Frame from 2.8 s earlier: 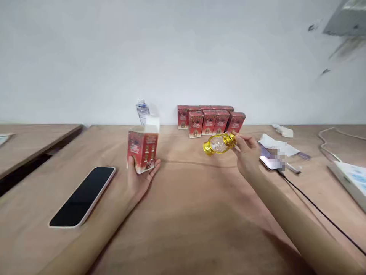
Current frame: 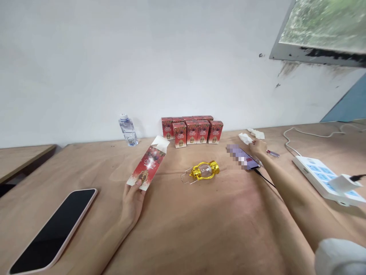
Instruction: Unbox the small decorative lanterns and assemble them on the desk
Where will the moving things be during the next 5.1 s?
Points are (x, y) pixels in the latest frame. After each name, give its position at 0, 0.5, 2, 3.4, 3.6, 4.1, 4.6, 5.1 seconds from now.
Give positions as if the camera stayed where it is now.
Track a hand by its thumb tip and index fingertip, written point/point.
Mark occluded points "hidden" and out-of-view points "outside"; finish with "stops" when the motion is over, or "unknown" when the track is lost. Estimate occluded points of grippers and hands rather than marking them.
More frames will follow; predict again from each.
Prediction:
red printed lantern box: (149, 166) (149, 165) (160, 170) (156, 169) (155, 171) (157, 169) (150, 176) (137, 174)
left hand: (142, 179)/(139, 175) (143, 179)/(139, 175) (157, 191)/(155, 191) (153, 189)/(146, 178) (149, 189)/(143, 172) (147, 192)/(153, 176) (150, 202)/(161, 186) (146, 200)/(147, 180)
right hand: (250, 145)/(250, 144) (226, 143)/(227, 137) (165, 188)/(165, 175) (167, 188)/(169, 167) (167, 193)/(159, 176) (166, 188)/(165, 176) (169, 197)/(154, 181) (164, 205)/(154, 186)

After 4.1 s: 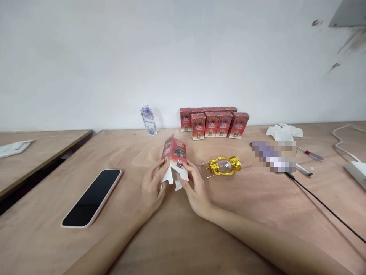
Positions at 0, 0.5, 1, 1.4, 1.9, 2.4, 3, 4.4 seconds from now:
red printed lantern box: (175, 157) (167, 164) (155, 160) (123, 140) (129, 134) stops
small gold lantern: (224, 166) (224, 166) (224, 166) (222, 166) (214, 164) (200, 174) (201, 181) (202, 197)
thin wire lantern handle: (204, 170) (204, 170) (204, 170) (204, 170) (193, 169) (177, 177) (180, 180) (191, 201)
left hand: (164, 179)/(169, 163) (166, 188)/(177, 174) (162, 185)/(164, 167) (145, 145)/(136, 136) (178, 173)/(174, 152) (185, 181)/(185, 170) (177, 176)/(178, 180) (190, 193)/(187, 202)
right hand: (182, 178)/(181, 165) (184, 186)/(170, 169) (179, 193)/(170, 174) (222, 176)/(218, 161) (222, 164)/(223, 155) (211, 168)/(209, 168) (212, 169)/(207, 171) (206, 178)/(201, 182)

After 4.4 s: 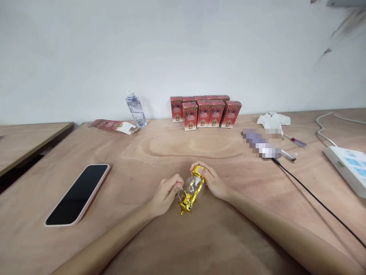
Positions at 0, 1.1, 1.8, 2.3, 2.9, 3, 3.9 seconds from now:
small gold lantern: (193, 188) (194, 187) (200, 156) (185, 166) (179, 179) (179, 178) (141, 151)
thin wire lantern handle: (181, 192) (179, 198) (161, 157) stops
small white battery cover: hidden hidden hidden (192, 174) (189, 186) (189, 185) (142, 143)
left hand: (181, 185)/(178, 194) (177, 195)/(178, 203) (161, 159)/(160, 160) (182, 177)/(172, 151) (180, 179)/(177, 167) (182, 181)/(177, 166) (153, 153)/(146, 148)
right hand: (197, 170)/(193, 174) (200, 167)/(196, 171) (212, 154)/(209, 156) (195, 173)/(197, 165) (193, 190)/(189, 186) (194, 187)/(189, 185) (164, 157)/(161, 157)

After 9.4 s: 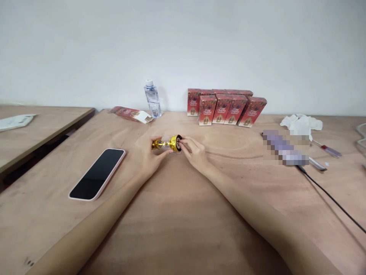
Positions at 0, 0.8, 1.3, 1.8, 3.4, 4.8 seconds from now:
small gold lantern: (167, 144) (167, 144) (167, 144) (167, 144) (165, 146) (176, 135)
right hand: (181, 144)/(178, 143) (182, 144)/(179, 145) (182, 144)/(179, 145) (183, 144)/(179, 146) (179, 146)/(177, 146) (189, 143)/(188, 139)

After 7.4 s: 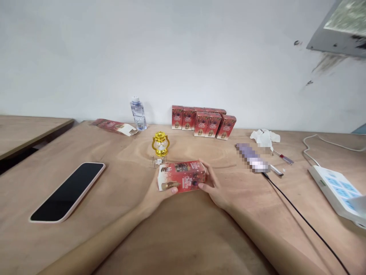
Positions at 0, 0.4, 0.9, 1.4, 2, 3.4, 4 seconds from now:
red printed lantern box: (182, 176) (176, 177) (174, 177) (173, 176) (174, 176) (173, 174) (132, 121)
left hand: (178, 186)/(171, 166) (170, 178)/(169, 167) (167, 178)/(162, 165) (167, 176)/(162, 164) (168, 177)/(162, 165) (166, 189)/(147, 167) (147, 129)/(112, 99)
right hand: (200, 180)/(200, 160) (198, 182)/(194, 164) (194, 185)/(192, 166) (196, 183)/(194, 167) (194, 185)/(193, 168) (204, 163)/(201, 164) (196, 137)/(194, 138)

